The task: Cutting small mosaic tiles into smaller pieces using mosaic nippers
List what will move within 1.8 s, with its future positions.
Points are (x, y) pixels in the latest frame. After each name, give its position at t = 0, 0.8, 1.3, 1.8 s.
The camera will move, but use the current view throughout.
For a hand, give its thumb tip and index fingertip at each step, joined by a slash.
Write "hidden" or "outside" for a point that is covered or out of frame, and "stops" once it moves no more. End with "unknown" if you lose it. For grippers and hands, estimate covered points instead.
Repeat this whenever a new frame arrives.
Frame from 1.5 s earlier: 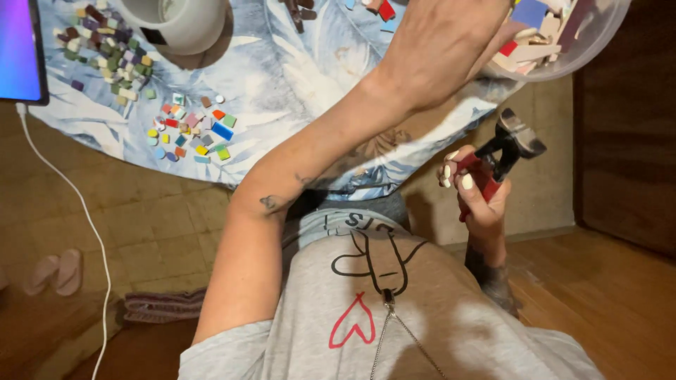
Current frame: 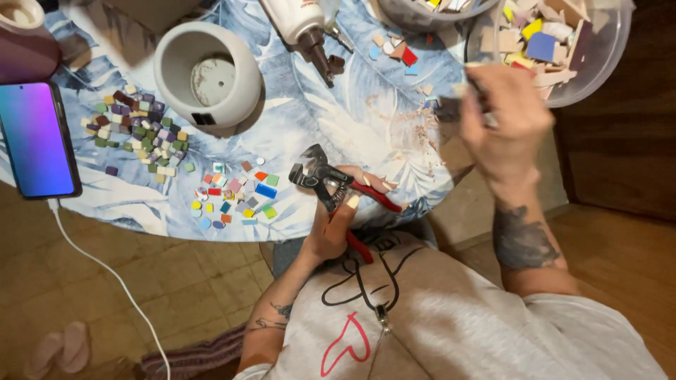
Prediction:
small red tile piece: (409, 57) (400, 54) (455, 51) (527, 46)
right hand: (475, 78)/(481, 68) (398, 57)/(407, 48) (515, 40)/(520, 34) (433, 89)/(438, 80)

